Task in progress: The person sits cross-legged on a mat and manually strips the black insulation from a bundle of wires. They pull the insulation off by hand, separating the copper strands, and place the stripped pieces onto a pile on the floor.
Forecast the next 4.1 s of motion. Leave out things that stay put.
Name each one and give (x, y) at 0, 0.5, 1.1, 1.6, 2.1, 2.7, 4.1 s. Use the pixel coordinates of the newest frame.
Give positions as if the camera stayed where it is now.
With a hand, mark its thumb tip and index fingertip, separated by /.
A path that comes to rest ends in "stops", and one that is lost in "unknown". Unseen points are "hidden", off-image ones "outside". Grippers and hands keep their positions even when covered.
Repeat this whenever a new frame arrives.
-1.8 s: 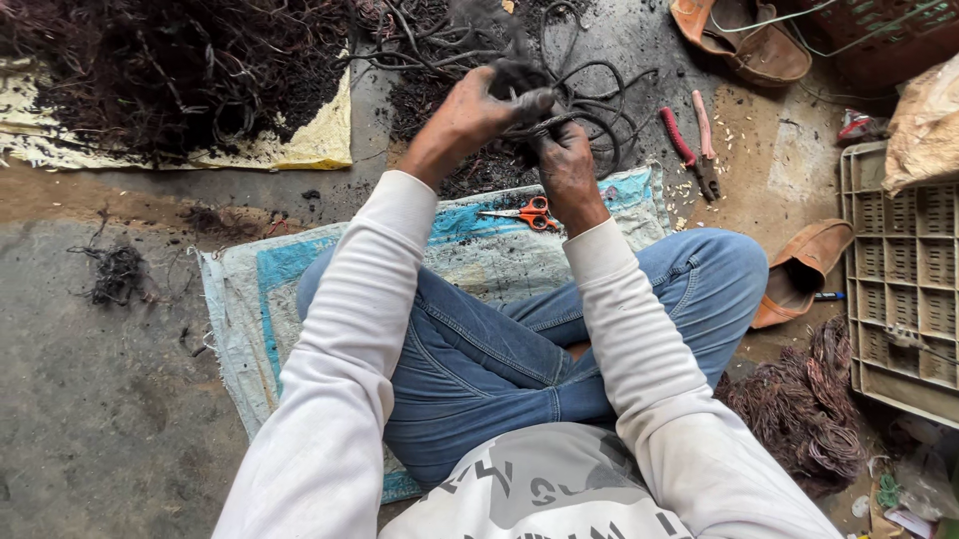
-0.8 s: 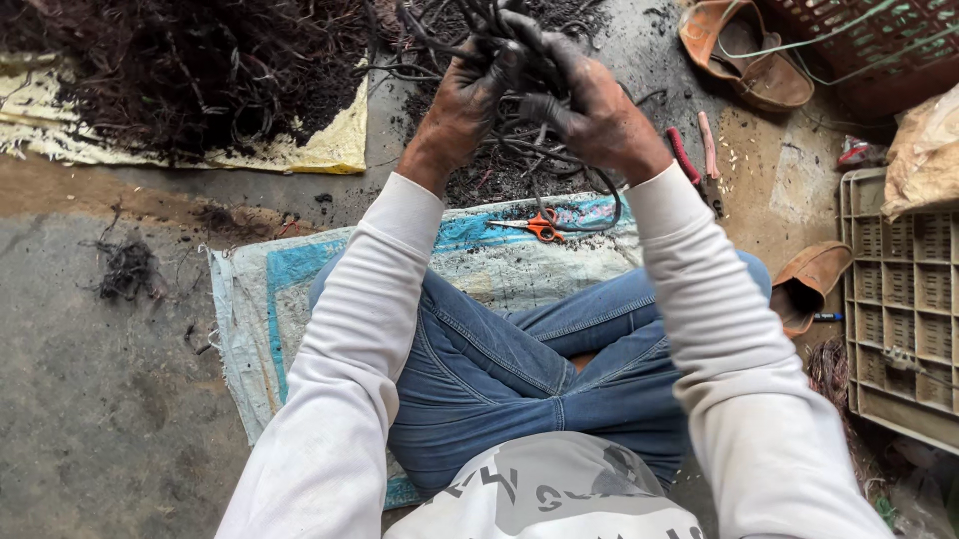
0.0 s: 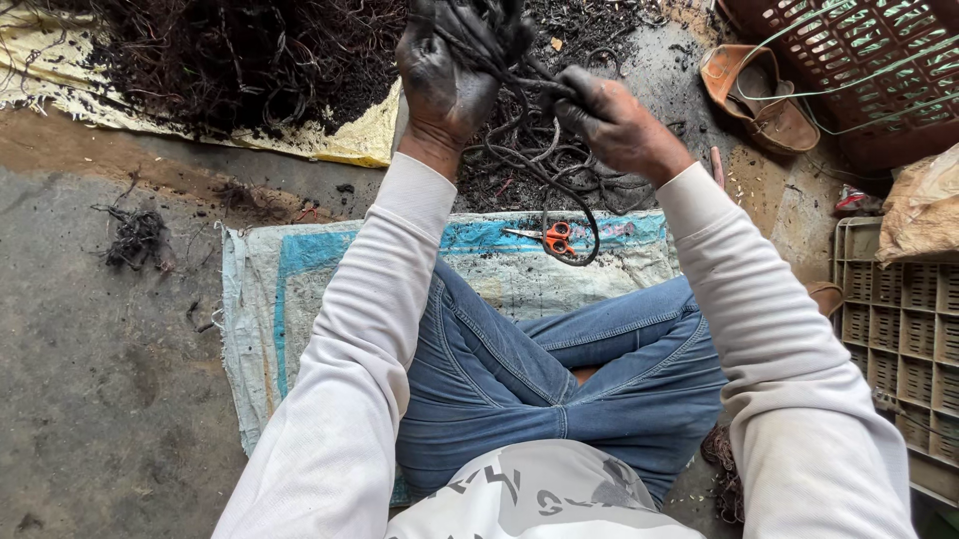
bundle of black insulated wire: (502, 60) (505, 90) (525, 54) (582, 61) (579, 43) (565, 44) (499, 86)
left hand: (418, 2)/outside outside/(442, 36) (438, 2)/outside (590, 83)/(594, 47) (562, 42)/(564, 13) (577, 41)/(575, 36) outside/(449, 20)
right hand: (550, 109)/(551, 103) (517, 135)/(510, 127) (586, 83)/(597, 68) (588, 86)/(587, 33) (621, 40)/(618, 35) outside/(587, 4) (509, 126)/(503, 96)

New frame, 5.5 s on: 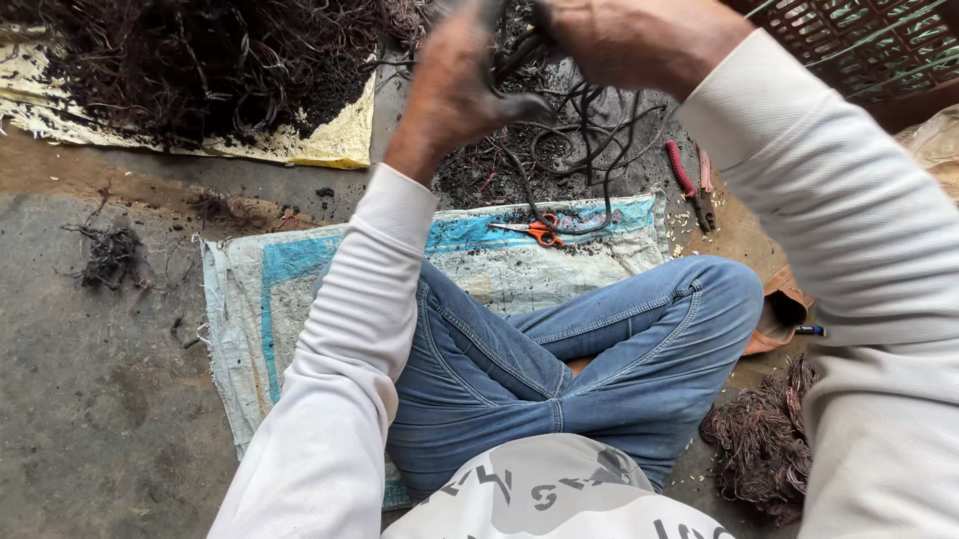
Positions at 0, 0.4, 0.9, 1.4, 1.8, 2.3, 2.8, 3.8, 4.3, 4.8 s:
bundle of black insulated wire: (536, 63) (550, 41) (523, 37) (488, 50) (482, 50) (426, 39) (368, 33) (442, 44) (443, 68) (447, 48)
left hand: (546, 97)/(509, 9) (538, 51)/(537, 47) (499, 45)/(514, 13) (500, 32)/(503, 40) (466, 13)/(480, 41) outside (262, 14)/outside outside outside/(330, 32) outside/(347, 9)
right hand: (568, 8)/(570, 8) (564, 69)/(562, 18) (529, 65)/(532, 48) (510, 70)/(508, 49) (515, 68)/(515, 58) outside/(694, 10) outside/(807, 2) (484, 81)/(503, 61) (501, 94)/(500, 113) (505, 62)/(524, 60)

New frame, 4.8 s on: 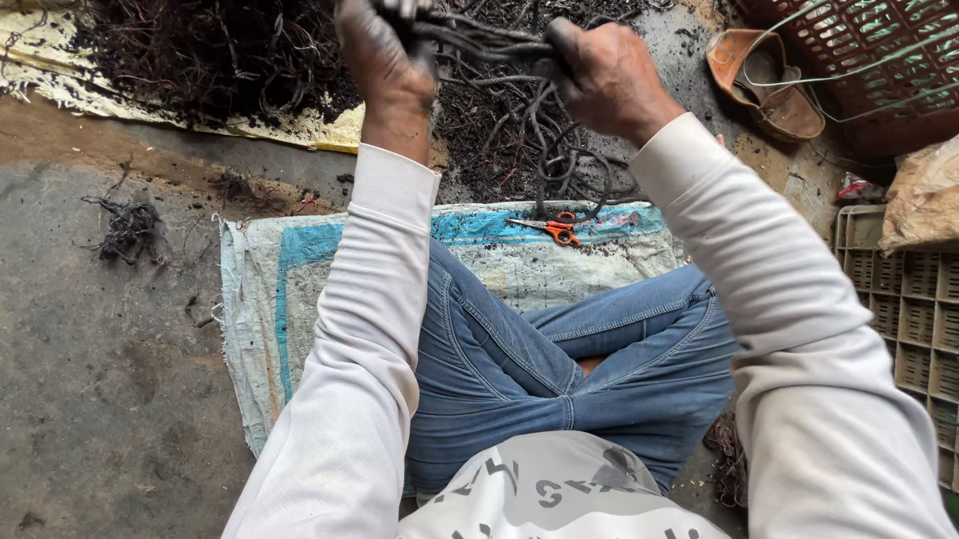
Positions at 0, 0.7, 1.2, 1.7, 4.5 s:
bundle of black insulated wire: (482, 42) (576, 33) (557, 32) (527, 51) (551, 43)
left hand: outside (559, 60)/(562, 38) (591, 91)/(588, 44) (514, 11)/(520, 47) outside
right hand: (541, 60)/(560, 59) (592, 85)/(593, 25) (591, 22)/(589, 11) (592, 30)/(586, 25) (558, 90)/(557, 39)

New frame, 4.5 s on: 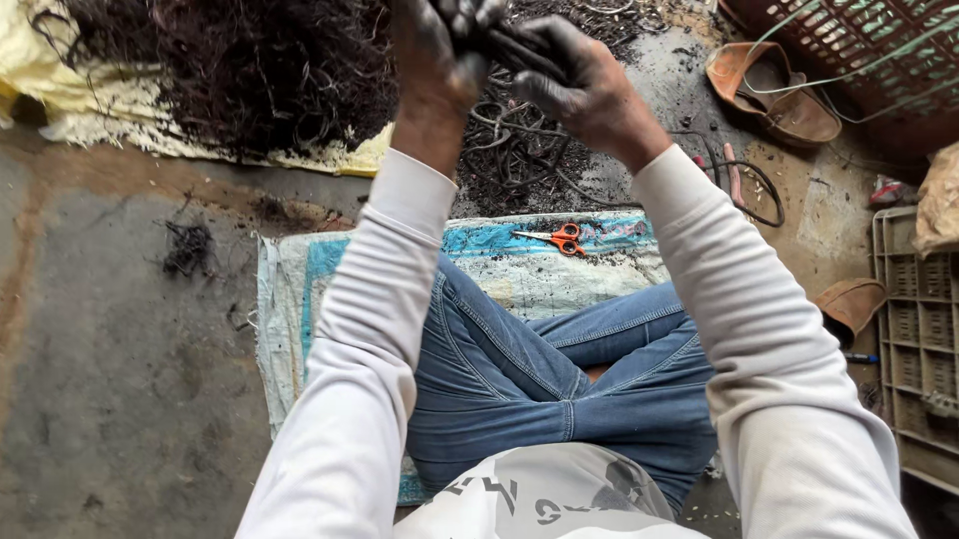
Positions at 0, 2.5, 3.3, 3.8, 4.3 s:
bundle of black insulated wire: (512, 49) (533, 121) (495, 129) (505, 117) (534, 124)
left hand: outside (559, 132)/(547, 103) unknown
right hand: (512, 83)/(516, 46) (549, 127)/(560, 114) (498, 155)/(496, 126) (517, 148)/(511, 125) (595, 122)/(591, 113)

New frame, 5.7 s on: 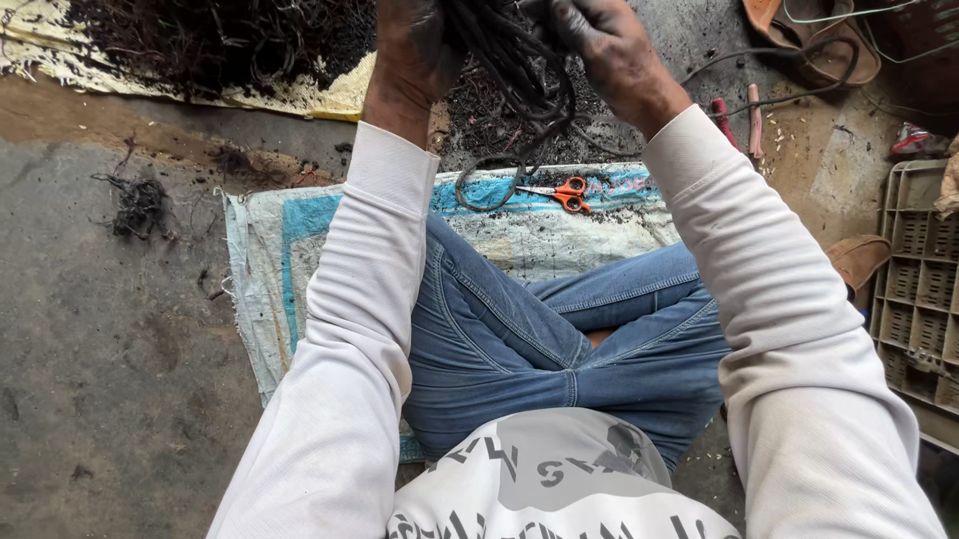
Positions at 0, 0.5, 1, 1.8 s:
bundle of black insulated wire: (512, 57) (499, 41) (513, 60) (519, 100)
right hand: (551, 11)/(527, 20) (603, 5)/(593, 17) (569, 71)/(562, 86) (587, 134)/(592, 133)

